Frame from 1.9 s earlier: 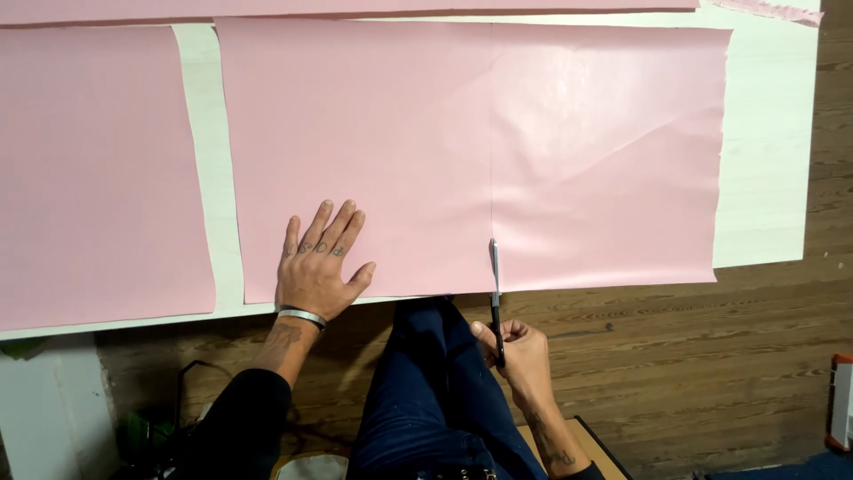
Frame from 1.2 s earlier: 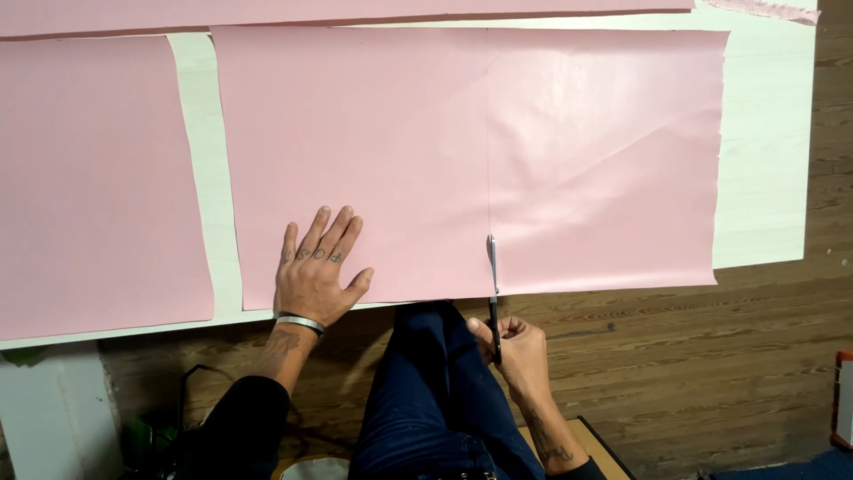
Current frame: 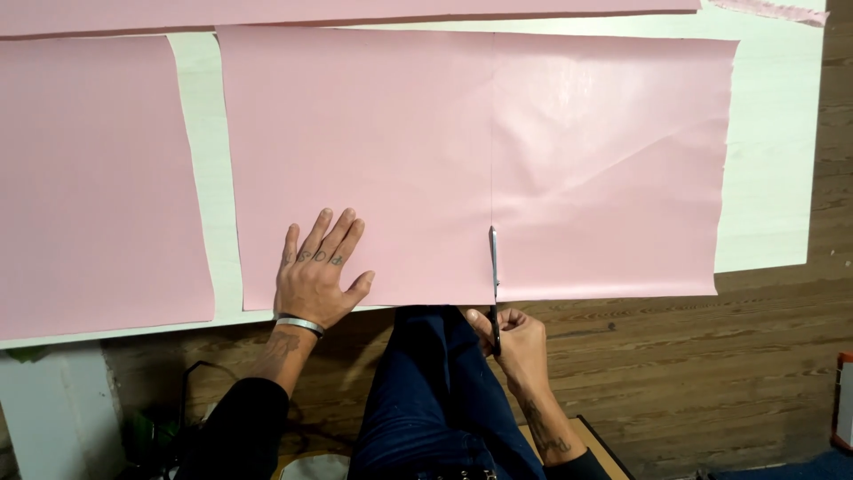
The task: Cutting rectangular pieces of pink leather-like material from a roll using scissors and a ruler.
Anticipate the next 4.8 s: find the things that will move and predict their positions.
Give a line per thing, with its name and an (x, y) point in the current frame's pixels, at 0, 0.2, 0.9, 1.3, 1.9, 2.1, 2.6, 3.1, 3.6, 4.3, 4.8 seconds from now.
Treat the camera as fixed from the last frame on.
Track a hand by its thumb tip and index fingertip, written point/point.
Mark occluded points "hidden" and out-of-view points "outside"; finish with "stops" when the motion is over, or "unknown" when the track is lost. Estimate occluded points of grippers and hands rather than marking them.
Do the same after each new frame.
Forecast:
black-handled scissors: (494, 285) (494, 281) (493, 272) (492, 269) (490, 262) (490, 259) (491, 254) (490, 254) (489, 246) (490, 238) (488, 232)
pink leather sheet: (367, 168) (367, 170) (366, 173) (365, 174) (364, 176) (366, 179) (365, 179) (367, 178) (366, 180) (365, 182) (362, 185)
right hand: (471, 312)/(492, 334) (470, 307)/(490, 330) (466, 299)/(484, 320) (467, 295)/(485, 319) (468, 289)/(480, 308) (467, 283)/(482, 301) (467, 279)/(485, 304) (467, 278)/(486, 304) (463, 271)/(482, 297) (463, 263)/(484, 288) (463, 255)/(485, 279)

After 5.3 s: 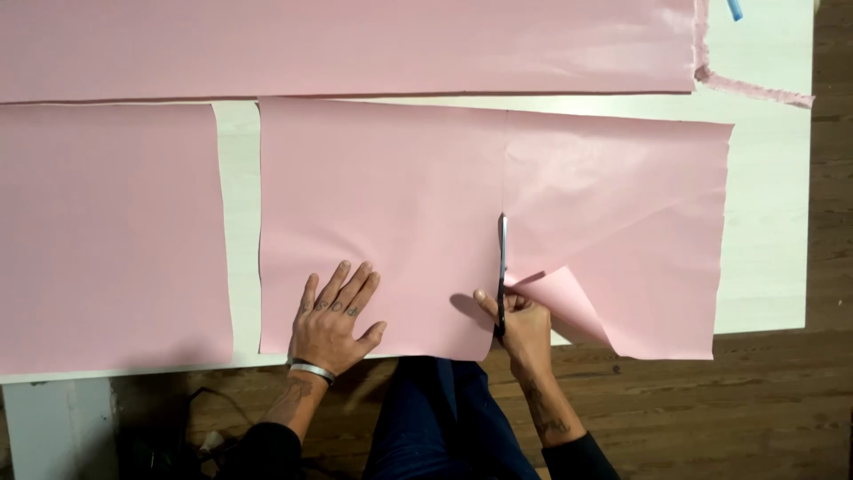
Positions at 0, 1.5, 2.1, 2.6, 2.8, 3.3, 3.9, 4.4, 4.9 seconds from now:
black-handled scissors: (503, 272) (575, 343) (518, 280) (510, 252) (506, 250) (501, 231) stops
pink leather sheet: (384, 231) (401, 215) (379, 208) (377, 208) (375, 211) (374, 213) stops
left hand: (382, 322)/(377, 275) (431, 317)/(435, 267) (464, 339)/(477, 326) (456, 331)/(451, 331) stops
right hand: (476, 294)/(503, 317) (562, 368)/(563, 391) (505, 292)/(509, 315) (498, 267)/(502, 292) (491, 267)/(498, 292) (486, 248)/(495, 271) (480, 248)/(495, 272) stops

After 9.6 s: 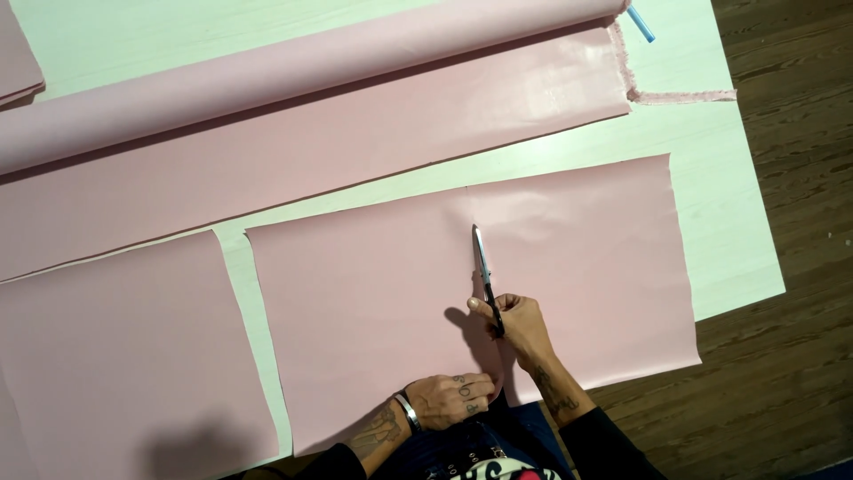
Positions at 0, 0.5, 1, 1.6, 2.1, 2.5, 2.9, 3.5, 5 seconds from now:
black-handled scissors: (486, 280) (485, 277) (484, 273) (481, 265) (480, 255) (481, 250) (480, 245) (479, 239) (677, 229)
pink leather sheet: (376, 315) (376, 314) (375, 315) (374, 316) (375, 314) (375, 312) (376, 313) (377, 316) (378, 404)
left hand: (480, 400)/(476, 403) (482, 404)/(477, 404) (482, 405)/(478, 405) (484, 406)/(477, 405) (482, 402)/(477, 405) (484, 404)/(478, 403) (484, 402)/(478, 403) (486, 409)/(480, 407) (386, 435)/(384, 429)
right hand: (471, 304)/(488, 317) (469, 299)/(486, 313) (467, 295)/(483, 310) (465, 286)/(483, 301) (464, 276)/(484, 294) (463, 270)/(483, 289) (464, 264)/(484, 283) (461, 257)/(485, 276) (698, 269)/(712, 261)

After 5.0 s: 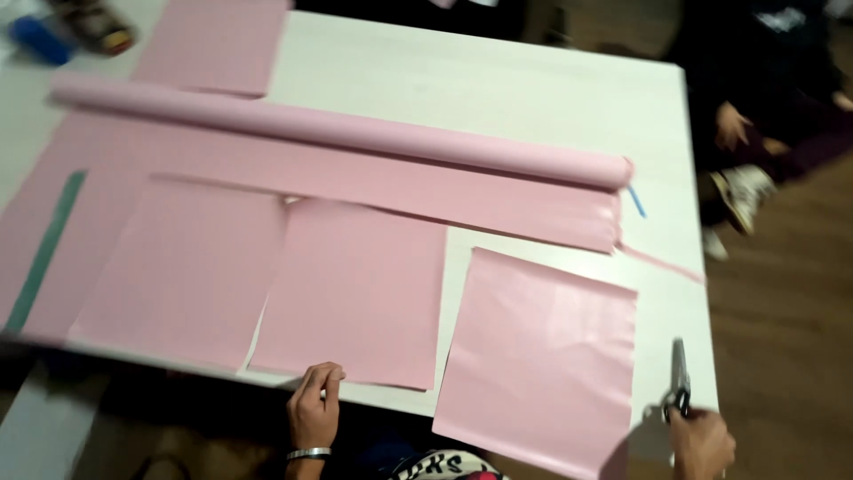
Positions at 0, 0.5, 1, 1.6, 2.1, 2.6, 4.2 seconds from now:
black-handled scissors: (678, 392) (671, 373) (658, 339) (658, 339) (658, 339) (658, 339) hidden
pink leather sheet: (357, 296) (349, 281) (320, 285) (262, 273) (262, 273) hidden (316, 241)
glossy pink leather piece: (540, 363) (540, 363) (516, 375) (436, 267) (396, 309) (380, 268) (376, 230)
left hand: (340, 365)/(340, 363) (340, 357)/(338, 354) (293, 314)/(291, 310) (177, 386)/(183, 379) (303, 323)/(306, 328) (294, 304)/(275, 286) (243, 314)/(236, 301)

